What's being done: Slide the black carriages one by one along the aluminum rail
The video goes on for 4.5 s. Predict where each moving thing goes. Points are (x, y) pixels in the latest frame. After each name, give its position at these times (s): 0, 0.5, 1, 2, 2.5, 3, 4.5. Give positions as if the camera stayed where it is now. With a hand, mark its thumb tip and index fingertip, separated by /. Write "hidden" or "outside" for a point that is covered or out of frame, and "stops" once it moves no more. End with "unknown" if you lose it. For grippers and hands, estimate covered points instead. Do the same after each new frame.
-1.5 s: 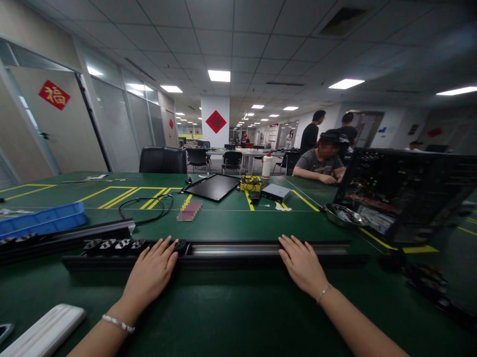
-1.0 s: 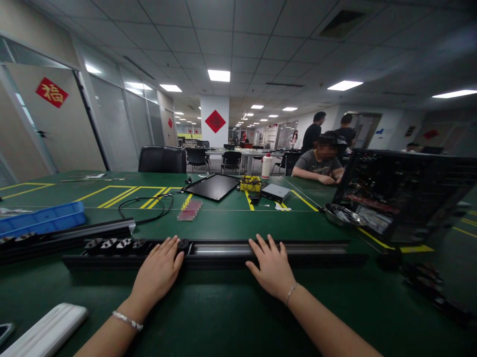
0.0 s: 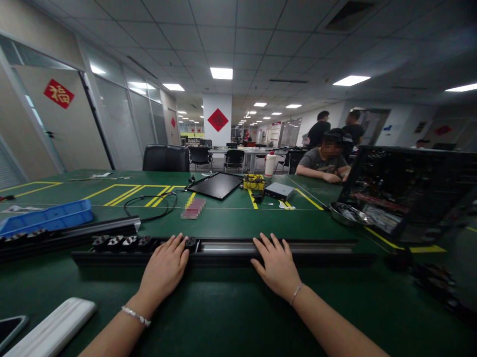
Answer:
black carriage with silver metal top: (191, 243) (192, 243) (192, 244) (197, 244) (199, 243) (200, 244) (208, 245)
left hand: (188, 253)/(188, 241) (189, 253)/(190, 240) (190, 254)/(190, 241) (190, 255)/(192, 243) (193, 256)/(195, 243) (197, 258)/(197, 245) (199, 263)/(201, 244)

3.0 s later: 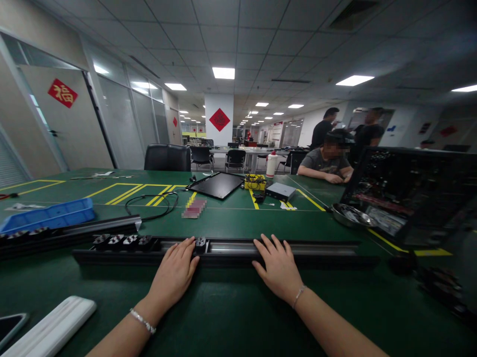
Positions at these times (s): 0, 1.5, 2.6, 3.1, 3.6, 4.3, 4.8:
black carriage with silver metal top: (200, 244) (208, 245) (209, 245) (213, 245) (213, 245) (216, 244) (219, 245)
left hand: (198, 258)/(198, 245) (200, 263)/(202, 244) (201, 265)/(201, 246) (200, 264)/(205, 246) (203, 269)/(209, 248) stops

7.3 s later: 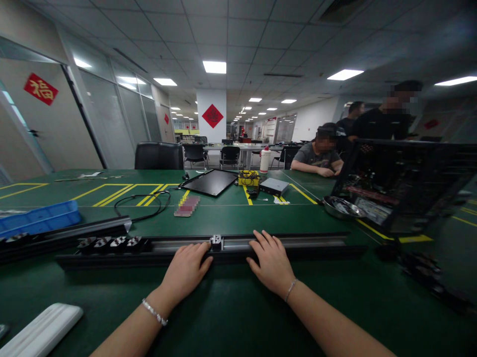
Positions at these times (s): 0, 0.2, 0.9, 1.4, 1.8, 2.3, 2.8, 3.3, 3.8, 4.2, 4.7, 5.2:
black carriage with silver metal top: (216, 242) (217, 242) (219, 242) (221, 242) (222, 243) (223, 242) (225, 242) stops
left hand: (211, 257)/(211, 248) (211, 258)/(211, 247) (211, 258)/(213, 246) (212, 259)/(216, 246) (211, 260)/(216, 246) (211, 260)/(216, 245) (211, 260)/(218, 245) (210, 261)/(219, 245) (208, 265)/(219, 244) stops
right hand: (250, 257)/(249, 244) (249, 258)/(249, 245) (251, 258)/(247, 242) (238, 265)/(229, 243) (239, 264)/(227, 248) (239, 262)/(228, 248) (239, 263)/(229, 248) (240, 261)/(229, 247) (242, 259)/(229, 248) stops

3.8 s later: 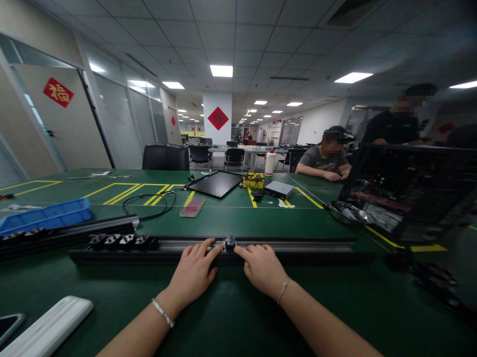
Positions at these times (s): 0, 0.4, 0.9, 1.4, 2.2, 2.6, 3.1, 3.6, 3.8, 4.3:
right hand: (247, 261)/(234, 250) (247, 261)/(235, 251) (247, 260)/(235, 250) (248, 260)/(236, 251) (249, 259)/(238, 251) (248, 259)/(239, 252) (249, 260)/(241, 253) stops

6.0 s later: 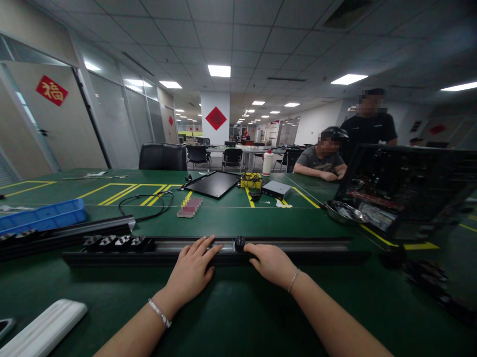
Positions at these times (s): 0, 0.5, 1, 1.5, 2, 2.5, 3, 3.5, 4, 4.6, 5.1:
black carriage with silver metal top: (240, 243) (241, 243) (242, 243) (243, 243) (244, 243) (245, 244) (245, 242) (245, 243) (248, 243) stops
right hand: (253, 260)/(244, 253) (255, 260)/(245, 252) (255, 260)/(247, 254) (255, 260)/(248, 254) (255, 261)/(249, 255) (253, 258)/(251, 254) (242, 247)/(242, 236) (243, 247)/(242, 237) (246, 247)/(245, 238) stops

